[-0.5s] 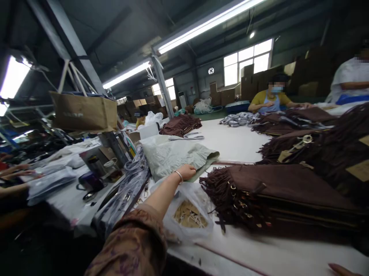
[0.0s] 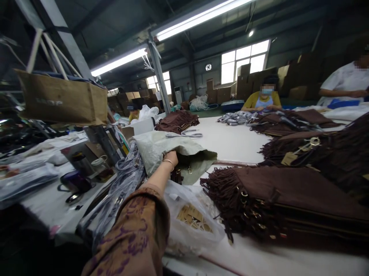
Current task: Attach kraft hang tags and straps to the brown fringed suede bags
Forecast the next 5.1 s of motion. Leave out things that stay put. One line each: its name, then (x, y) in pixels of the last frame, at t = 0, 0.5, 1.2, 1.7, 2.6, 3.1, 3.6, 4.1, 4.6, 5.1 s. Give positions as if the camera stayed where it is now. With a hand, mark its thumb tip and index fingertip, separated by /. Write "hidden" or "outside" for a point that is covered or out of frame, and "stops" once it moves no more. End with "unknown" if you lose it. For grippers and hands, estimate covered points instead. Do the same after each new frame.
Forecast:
brown fringed suede bag: (283, 189) (283, 189) (283, 189) (283, 189) (283, 189) (282, 189) (292, 198) (306, 206) (301, 204) (300, 204)
brown wrist strap with gold clasp: hidden hidden (298, 266) outside outside outside outside outside outside outside
pale green woven sack: (170, 152) (171, 152) (180, 162) stops
left hand: (182, 158)/(179, 155) (199, 164)/(196, 165) outside outside outside (261, 220)/(259, 208) (326, 255)/(329, 246) outside outside (304, 249)/(317, 244)

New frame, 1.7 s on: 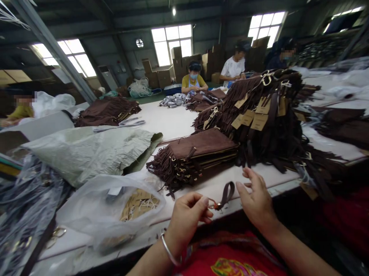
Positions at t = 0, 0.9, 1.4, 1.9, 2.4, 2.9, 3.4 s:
brown fringed suede bag: (196, 146) (196, 146) (193, 148) (200, 152) stops
brown wrist strap with gold clasp: (226, 195) (216, 207) (221, 203) (223, 196) (220, 199) (220, 206) (221, 185)
left hand: (210, 198)/(209, 206) (207, 196)/(204, 205) (179, 175)/(177, 167) (210, 176)/(211, 170) (214, 193)/(213, 205) (210, 196)/(210, 208) (201, 179)/(206, 173)
right hand: (236, 183)/(238, 170) (216, 211)/(209, 202) (219, 206)/(210, 200) (227, 202)/(220, 193) (225, 205)/(215, 194) (216, 207)/(210, 198) (218, 185)/(213, 177)

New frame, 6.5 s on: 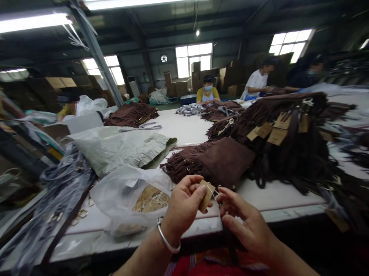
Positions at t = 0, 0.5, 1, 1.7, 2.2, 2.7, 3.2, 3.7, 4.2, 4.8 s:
brown wrist strap with gold clasp: (231, 242) (231, 242) (231, 242) (231, 242) (220, 224) (219, 222) (219, 224) (221, 224) (232, 226) (232, 226)
kraft hang tag with string: (206, 196) (213, 202) (221, 207) (215, 191) (222, 191) (222, 190) (218, 189) (220, 190) (236, 217) (228, 200)
left hand: (207, 185)/(201, 180) (214, 198)/(212, 195) (234, 215)/(231, 195) (214, 189)/(217, 190) (221, 187)/(222, 192) (218, 188)/(220, 191) (218, 186)/(221, 190) (217, 183)/(217, 187) (206, 187)/(204, 191) (223, 205)/(221, 211)
right hand: (225, 215)/(220, 192) (250, 202)/(253, 215) (235, 204)/(235, 216) (233, 194)/(228, 193) (230, 190)/(230, 197) (229, 188)/(230, 195) (224, 189)/(229, 197) (224, 189)/(225, 195) (227, 203)/(224, 195) (227, 204)/(222, 208)

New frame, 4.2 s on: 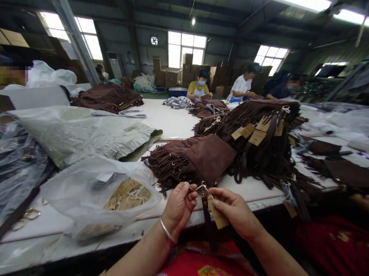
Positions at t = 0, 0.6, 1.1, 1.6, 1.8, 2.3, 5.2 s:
kraft hang tag with string: (219, 213) (208, 197) (206, 195) (216, 195) (205, 193) (182, 218) (217, 129)
left hand: (192, 184)/(188, 188) (207, 202)/(204, 207) (207, 200)/(204, 207) (208, 204)/(211, 206) (218, 219)/(221, 206) (186, 250)/(188, 252) unknown
right hand: (211, 200)/(208, 191) (210, 201)/(205, 204) (207, 199)/(204, 205) (223, 195)/(215, 198) (213, 200)/(204, 191) (232, 178)/(230, 174) unknown

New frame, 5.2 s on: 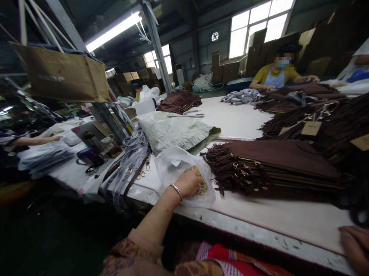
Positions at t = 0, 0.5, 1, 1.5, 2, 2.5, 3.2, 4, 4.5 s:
kraft hang tag with string: hidden (186, 178) (202, 180) (311, 266) (312, 256) (273, 223) (284, 217) (277, 221) (298, 227)

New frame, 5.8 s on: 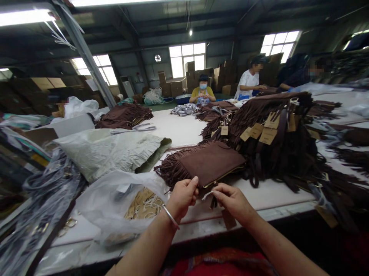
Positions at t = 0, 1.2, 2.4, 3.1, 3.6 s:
brown fringed suede bag: (205, 163) (211, 165) (212, 168) stops
kraft hang tag with string: (228, 218) (213, 202) (208, 223) (206, 213) (207, 215)
left hand: (200, 177)/(197, 190) (205, 200)/(208, 196) (197, 203)/(195, 205) (207, 214)/(206, 222) (201, 211)/(200, 216)
right hand: (213, 192)/(213, 198) (211, 192)/(208, 194) (206, 216)/(206, 205) (203, 210)/(203, 217) (206, 210)/(205, 217)

